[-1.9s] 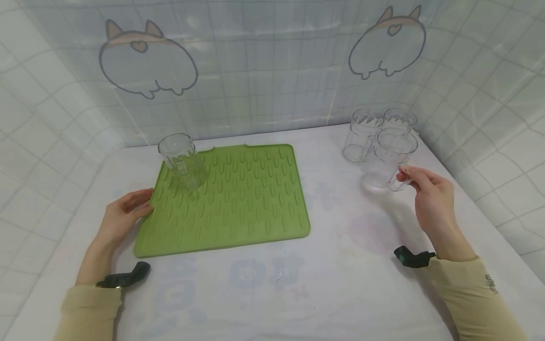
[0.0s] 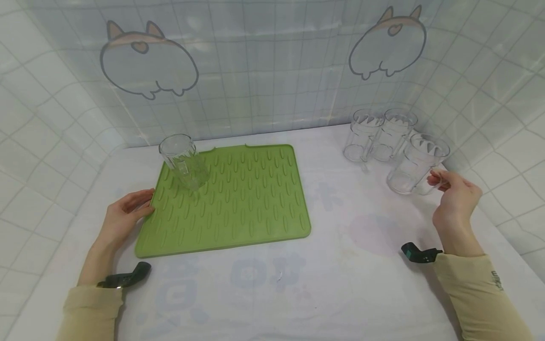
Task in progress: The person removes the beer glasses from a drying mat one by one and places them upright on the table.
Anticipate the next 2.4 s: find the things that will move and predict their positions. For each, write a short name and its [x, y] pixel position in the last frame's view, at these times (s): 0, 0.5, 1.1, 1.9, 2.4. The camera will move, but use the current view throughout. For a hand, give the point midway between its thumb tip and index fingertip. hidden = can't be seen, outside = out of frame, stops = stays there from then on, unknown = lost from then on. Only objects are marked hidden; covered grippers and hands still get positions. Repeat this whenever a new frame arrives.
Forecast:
right hand: [438, 166] [437, 169] [433, 172] [438, 171] [450, 174]

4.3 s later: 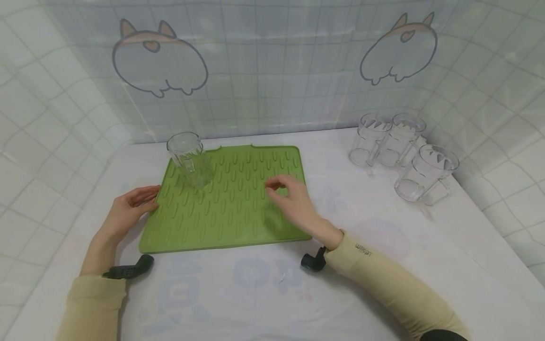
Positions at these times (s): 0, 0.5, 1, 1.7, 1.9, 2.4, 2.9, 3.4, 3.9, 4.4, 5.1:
clear glass beer mug: [191, 160] [191, 160] [191, 160] [191, 160] [191, 160] [191, 160] [190, 161] [190, 160] [191, 161] [191, 165] [204, 168]
right hand: [258, 187] [227, 190] [205, 186] [185, 175] [181, 175] [177, 171] [178, 170] [178, 172] [181, 173] [182, 175] [195, 178]

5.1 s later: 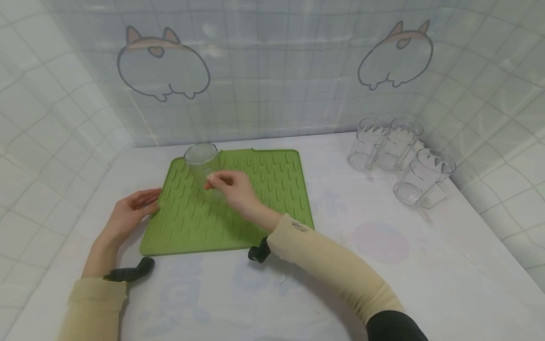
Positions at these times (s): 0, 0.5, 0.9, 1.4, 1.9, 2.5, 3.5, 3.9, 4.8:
clear glass beer mug: [206, 170] [213, 172] [220, 172] [229, 171] [247, 170] [276, 170] [284, 163] [288, 162] [291, 164]
left hand: [149, 198] [148, 198] [149, 198] [149, 198] [148, 199] [149, 198] [149, 198] [148, 189] [214, 175]
right hand: [197, 180] [205, 184] [214, 185] [223, 184] [241, 184] [269, 182] [277, 178] stops

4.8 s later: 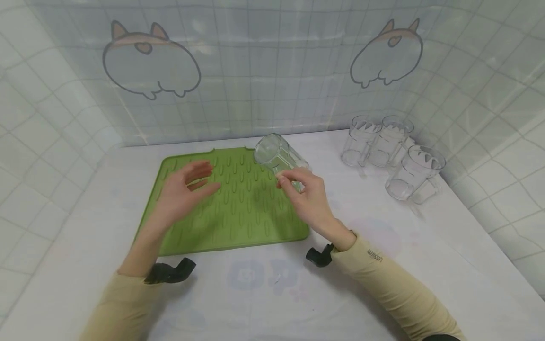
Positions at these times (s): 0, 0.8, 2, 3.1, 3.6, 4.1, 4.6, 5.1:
clear glass beer mug: [283, 161] [279, 164] [272, 172] [266, 170] [264, 169] [261, 164] [258, 160] [257, 157]
left hand: [205, 173] [247, 164] [247, 163] [243, 162] [239, 160] [235, 156] [231, 153] [227, 151]
right hand: [270, 179] [267, 185] [258, 195] [266, 185] [273, 180] [276, 177] [275, 178] [272, 182]

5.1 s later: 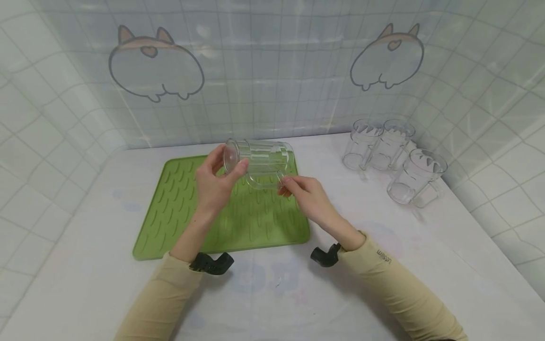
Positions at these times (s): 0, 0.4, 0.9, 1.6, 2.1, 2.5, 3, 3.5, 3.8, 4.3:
clear glass beer mug: [259, 159] [260, 159] [261, 158] [269, 154] [272, 156] [274, 159] [274, 164] [274, 167] [278, 165] [288, 163]
left hand: [229, 152] [230, 154] [234, 156] [244, 165] [251, 173] [255, 181] [259, 188] [259, 188] [255, 186] [238, 189]
right hand: [274, 183] [274, 183] [280, 177] [292, 164] [295, 165] [293, 168] [283, 171] [281, 174] [284, 172] [294, 171]

